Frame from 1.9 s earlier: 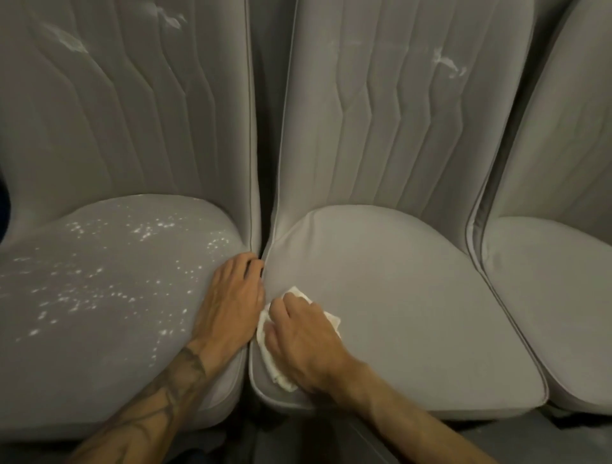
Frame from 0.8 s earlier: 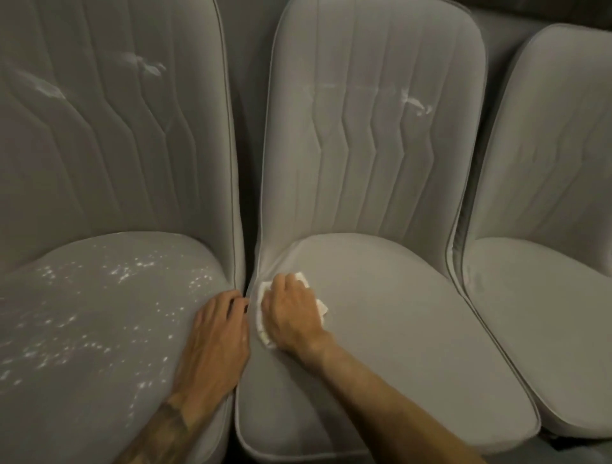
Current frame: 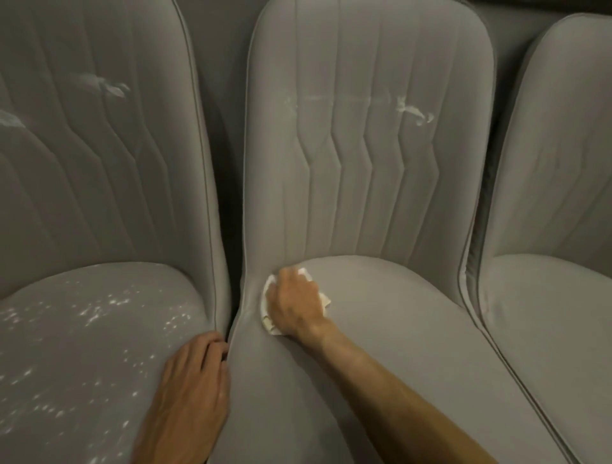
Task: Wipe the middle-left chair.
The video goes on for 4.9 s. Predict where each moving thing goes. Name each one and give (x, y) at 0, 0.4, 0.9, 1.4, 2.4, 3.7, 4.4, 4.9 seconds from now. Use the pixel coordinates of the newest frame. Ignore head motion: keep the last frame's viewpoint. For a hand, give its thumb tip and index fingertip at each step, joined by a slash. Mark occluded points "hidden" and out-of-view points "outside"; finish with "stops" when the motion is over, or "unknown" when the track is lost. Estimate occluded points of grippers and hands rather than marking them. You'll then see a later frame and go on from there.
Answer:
white cleaning cloth: (290, 301) (371, 283) (384, 287) (375, 246) (402, 146) (426, 72) (408, 120) (394, 170)
left hand: (221, 362)/(222, 360) (232, 346)/(231, 340) (278, 292)/(276, 291) (282, 235)/(279, 217) (277, 144)/(263, 108) stops
right hand: (275, 285)/(281, 284) (360, 264)/(366, 266) (371, 269)/(373, 273) (382, 225)/(384, 238) (392, 134)/(398, 136) (413, 50)/(421, 54) (399, 106)/(405, 108) (379, 161)/(387, 163)

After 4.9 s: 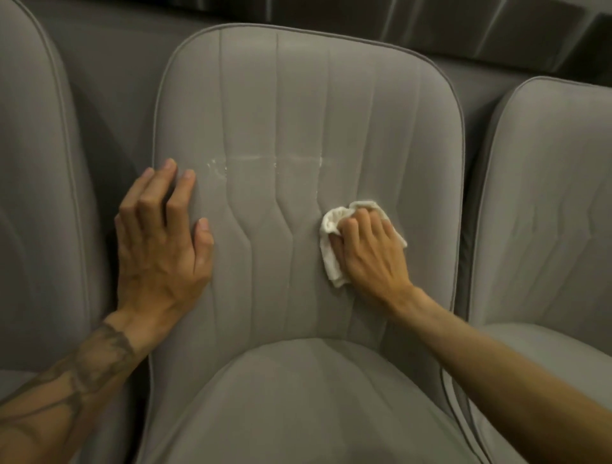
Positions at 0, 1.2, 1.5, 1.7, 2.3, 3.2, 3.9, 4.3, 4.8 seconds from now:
white cleaning cloth: (357, 239) (333, 306) (360, 242) (361, 243) (340, 133) (301, 153) (313, 105) (285, 134) (276, 146)
right hand: (339, 229)/(348, 230) (324, 304)/(325, 299) (348, 230)/(355, 228) (345, 233)/(353, 229) (331, 117)/(340, 118) (284, 137)/(292, 133) (303, 83)/(311, 87) (264, 111)/(280, 118) (253, 129)/(269, 127)

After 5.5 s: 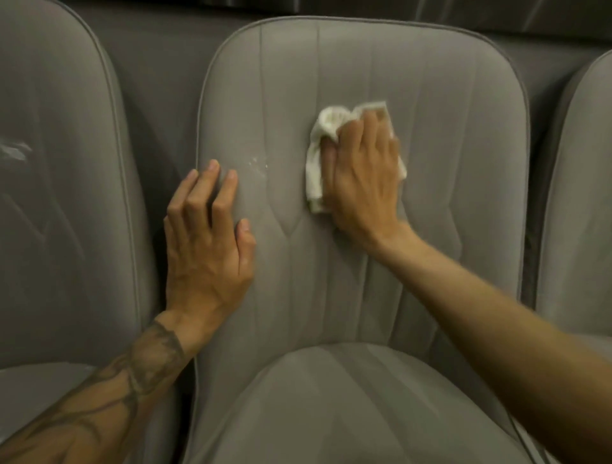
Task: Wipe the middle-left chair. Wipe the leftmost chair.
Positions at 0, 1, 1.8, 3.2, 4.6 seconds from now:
white cleaning cloth: (350, 155) (316, 309) (286, 106) (250, 169) (253, 429)
left hand: (238, 219)/(222, 172) (237, 218)/(223, 172) (225, 216)/(206, 172) (216, 298)/(193, 241) (185, 454)/(196, 385)
right hand: (333, 136)/(344, 135) (302, 303)/(305, 302) (267, 81)/(277, 85) (232, 144)/(243, 155) (230, 411)/(241, 407)

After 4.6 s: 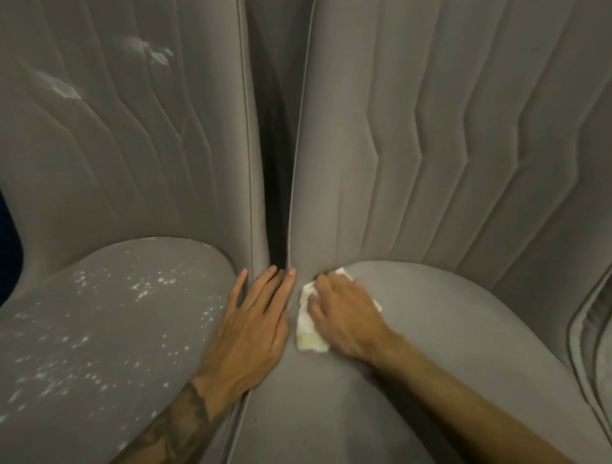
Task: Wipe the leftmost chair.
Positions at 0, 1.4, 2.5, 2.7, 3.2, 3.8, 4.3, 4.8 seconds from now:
white cleaning cloth: (329, 309) (201, 383) (169, 316) (206, 302) (172, 301) (197, 282) (194, 267) (146, 291)
left hand: (280, 313)/(288, 270) (29, 366)/(59, 354) (49, 304)/(70, 306) (49, 306)/(68, 307) (42, 306)/(58, 311) (41, 304)/(61, 309) (43, 304)/(64, 310) (40, 304)/(59, 310)
right hand: (313, 293)/(319, 293) (187, 354)/(203, 357) (163, 290)/(177, 296) (203, 274)/(220, 281) (159, 276)/(179, 278) (189, 262)/(208, 265) (189, 246)/(208, 248) (133, 270)/(155, 275)

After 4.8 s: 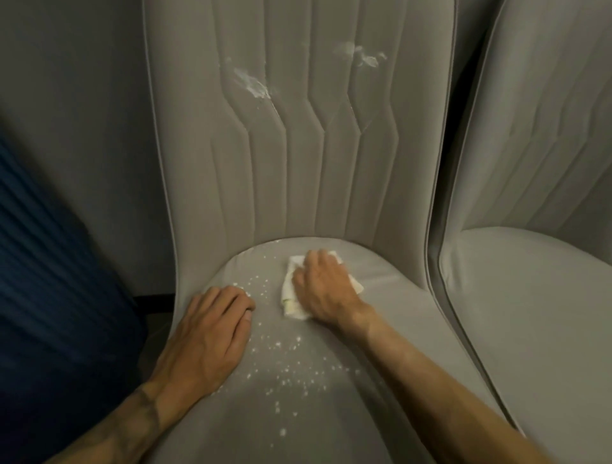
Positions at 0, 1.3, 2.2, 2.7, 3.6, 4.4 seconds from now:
white cleaning cloth: (313, 285) (349, 355) (432, 400) (404, 446) (314, 330) (298, 259)
left hand: (245, 311)/(249, 318) (244, 315)/(246, 318) (246, 316)/(246, 318) (244, 317)/(245, 317) (170, 349)/(175, 345) (166, 345)/(177, 343)
right hand: (302, 266)/(307, 271) (330, 334)/(341, 337) (420, 373)/(428, 381) (386, 424)/(388, 434) (300, 316)/(306, 324) (289, 245)/(298, 245)

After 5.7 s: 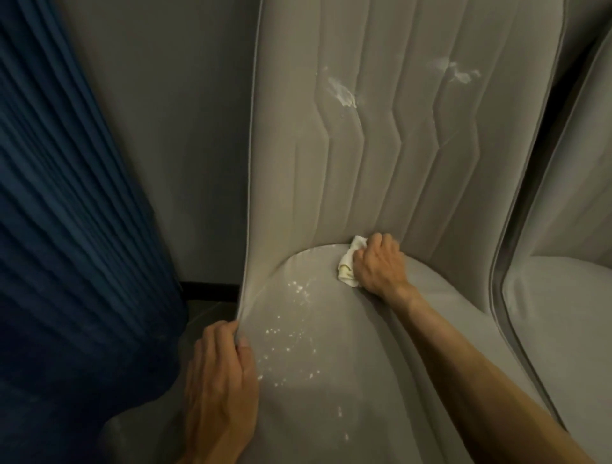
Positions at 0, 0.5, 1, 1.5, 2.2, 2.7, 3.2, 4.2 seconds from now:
white cleaning cloth: (363, 262) (357, 262) (306, 277) (322, 269) (306, 321) (342, 317) (347, 363) (299, 403)
left hand: (238, 335)/(244, 333) (239, 335)/(244, 332) (240, 340)/(245, 336) (235, 338)/(244, 335) (234, 348)/(242, 334) (232, 351)/(241, 338) (231, 351)/(238, 334) (220, 358)/(232, 334)
right hand: (362, 250)/(371, 251) (348, 248)/(355, 250) (301, 261)/(308, 260) (312, 251)/(319, 250) (294, 302)/(303, 303) (328, 300)/(334, 293) (331, 342)/(336, 344) (285, 375)/(292, 373)

